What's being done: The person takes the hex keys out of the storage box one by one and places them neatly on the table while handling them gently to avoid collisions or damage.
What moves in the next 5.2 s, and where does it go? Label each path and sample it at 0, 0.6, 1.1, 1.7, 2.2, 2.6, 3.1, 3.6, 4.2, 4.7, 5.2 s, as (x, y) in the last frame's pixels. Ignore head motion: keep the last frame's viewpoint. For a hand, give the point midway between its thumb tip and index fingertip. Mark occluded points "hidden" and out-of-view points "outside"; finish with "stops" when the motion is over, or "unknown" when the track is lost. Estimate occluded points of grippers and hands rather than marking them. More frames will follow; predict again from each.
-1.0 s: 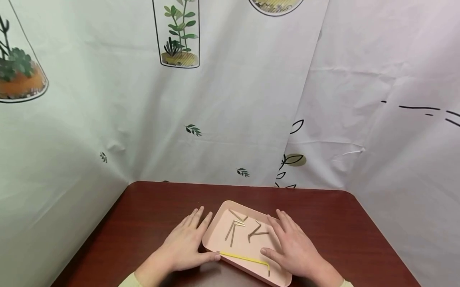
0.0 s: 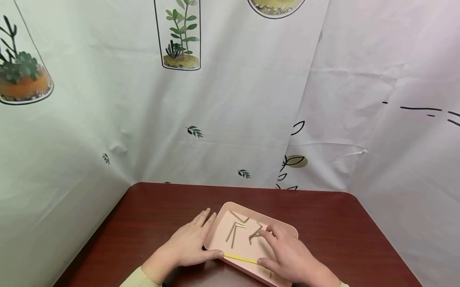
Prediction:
right hand: (255, 251) (253, 257) (249, 260) (249, 261) (249, 266) (248, 268) (248, 269) (249, 269) (250, 269) (250, 268) (251, 265)

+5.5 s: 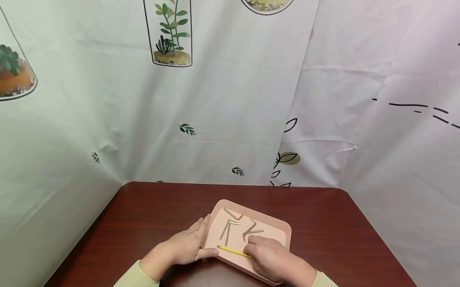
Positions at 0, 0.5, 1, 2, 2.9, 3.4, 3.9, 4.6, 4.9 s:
long yellow hex key: (244, 254) (247, 253) (251, 248) (258, 234) (264, 226) (263, 220) (265, 215) (271, 211) (274, 210)
right hand: (247, 261) (248, 258) (249, 253) (258, 240) (265, 233) (264, 226) (265, 222) (269, 217) (272, 216)

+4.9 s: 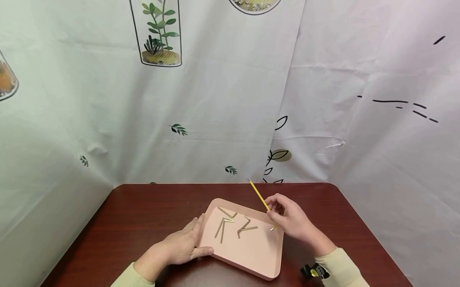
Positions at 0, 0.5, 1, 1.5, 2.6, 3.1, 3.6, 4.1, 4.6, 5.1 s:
long yellow hex key: (267, 206) (273, 205) (279, 205) (282, 205) (286, 206) (288, 209) (289, 213) (288, 216) stops
right hand: (265, 212) (270, 210) (276, 209) (282, 208) (285, 209) (287, 212) (287, 216) (285, 218) stops

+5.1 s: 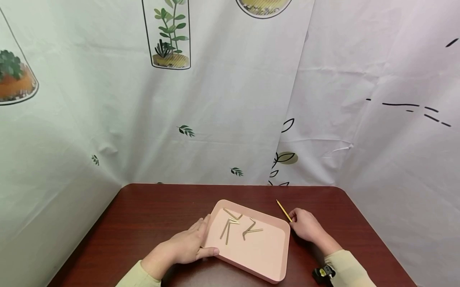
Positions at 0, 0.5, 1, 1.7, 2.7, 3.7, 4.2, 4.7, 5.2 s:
right hand: (289, 222) (289, 223) (289, 223) (289, 221) (282, 215) (267, 221) (259, 224) (255, 226) (251, 228)

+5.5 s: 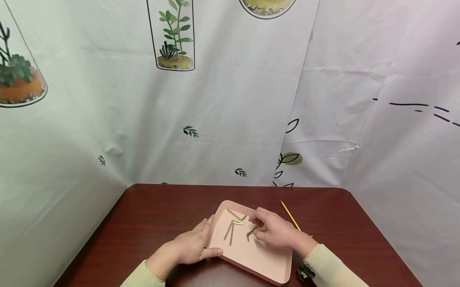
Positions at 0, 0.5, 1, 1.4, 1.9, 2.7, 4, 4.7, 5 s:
small metal hex key: (254, 228) (254, 228) (255, 229) (254, 230) (254, 230) (253, 230) (252, 225) (256, 219) (258, 216)
right hand: (252, 231) (249, 233) (250, 233) (250, 234) (251, 235) (252, 235) (252, 230) (254, 225) (256, 223)

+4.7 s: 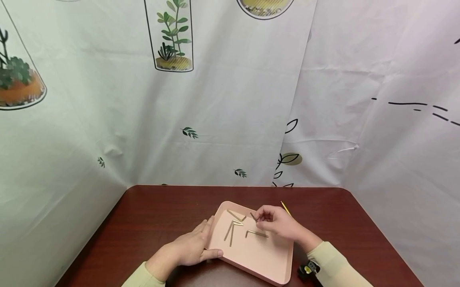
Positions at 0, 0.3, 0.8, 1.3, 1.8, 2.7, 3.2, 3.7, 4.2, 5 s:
small metal hex key: (255, 219) (257, 217) (263, 212) (269, 210) (274, 210) (287, 208) (290, 209) (296, 210) (298, 210) (300, 212)
right hand: (254, 226) (256, 223) (261, 219) (268, 217) (273, 218) (285, 214) (290, 214) (295, 216) (298, 216) (301, 220)

